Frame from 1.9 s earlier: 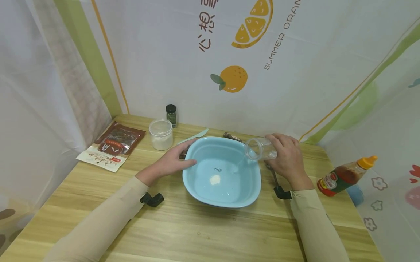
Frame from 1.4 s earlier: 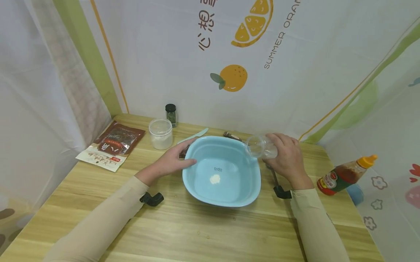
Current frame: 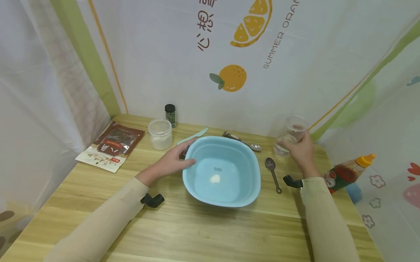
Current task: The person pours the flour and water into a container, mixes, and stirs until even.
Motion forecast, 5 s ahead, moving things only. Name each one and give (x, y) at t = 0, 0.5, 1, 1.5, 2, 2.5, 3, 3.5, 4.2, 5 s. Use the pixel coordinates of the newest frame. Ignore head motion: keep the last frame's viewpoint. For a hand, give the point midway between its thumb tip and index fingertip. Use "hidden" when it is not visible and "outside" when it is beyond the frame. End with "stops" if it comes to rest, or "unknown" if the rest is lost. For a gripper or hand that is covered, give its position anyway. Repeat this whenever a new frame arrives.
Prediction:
clear drinking glass: (290, 136) (293, 134) (293, 134) (292, 134) (289, 134) (285, 134) stops
right hand: (287, 132) (292, 129) (293, 129) (291, 130) (288, 130) (283, 130) (280, 131) (287, 137) (278, 172) (277, 184)

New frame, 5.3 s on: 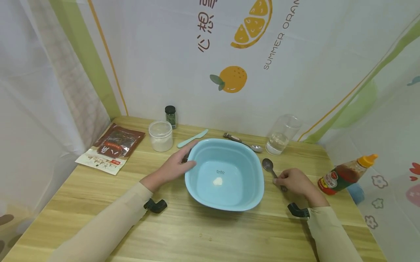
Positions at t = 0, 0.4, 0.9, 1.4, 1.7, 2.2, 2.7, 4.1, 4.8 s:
dark brown plastic spoon: (274, 173) (272, 167) (276, 159) (274, 153) (270, 154) (250, 163) (241, 169) (230, 180) (233, 171)
right hand: (278, 183) (279, 174) (286, 163) (285, 159) (280, 160) (260, 166) (247, 171) (236, 179) (237, 169)

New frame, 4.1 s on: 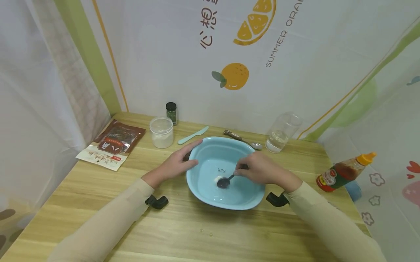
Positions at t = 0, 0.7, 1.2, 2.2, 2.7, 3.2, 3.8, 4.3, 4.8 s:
dark brown plastic spoon: (231, 177) (233, 168) (230, 170) (230, 176) (235, 167) (233, 161) (235, 159) (227, 175) (227, 167)
right hand: (237, 176) (238, 167) (235, 168) (234, 171) (237, 163) (236, 160) (237, 156) (230, 169) (229, 165)

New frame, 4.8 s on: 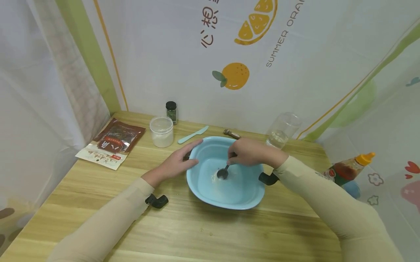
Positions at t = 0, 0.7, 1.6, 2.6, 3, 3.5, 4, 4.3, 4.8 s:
dark brown plastic spoon: (227, 167) (223, 172) (219, 170) (224, 156) (225, 167) (229, 170) (228, 172) (235, 166) (235, 164)
right hand: (229, 164) (227, 167) (223, 166) (226, 156) (227, 163) (233, 165) (233, 166) (237, 162) (236, 161)

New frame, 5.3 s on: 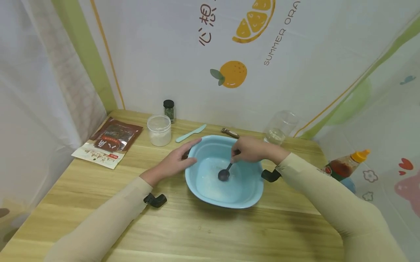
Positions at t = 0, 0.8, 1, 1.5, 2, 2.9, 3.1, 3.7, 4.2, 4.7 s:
dark brown plastic spoon: (229, 167) (219, 158) (228, 159) (232, 156) (237, 159) (236, 163) (237, 174) (226, 179) (223, 176) (218, 170)
right hand: (231, 162) (224, 158) (230, 158) (237, 155) (240, 158) (241, 162) (240, 168) (231, 172) (229, 170) (223, 166)

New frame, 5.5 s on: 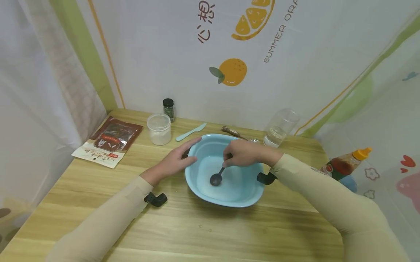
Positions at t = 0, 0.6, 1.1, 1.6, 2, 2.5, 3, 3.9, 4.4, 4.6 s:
dark brown plastic spoon: (222, 171) (227, 153) (224, 155) (214, 170) (220, 159) (223, 155) (223, 155) (236, 158) (238, 160) (233, 167)
right hand: (225, 165) (233, 152) (227, 154) (219, 166) (223, 158) (227, 155) (227, 155) (242, 155) (243, 158) (239, 162)

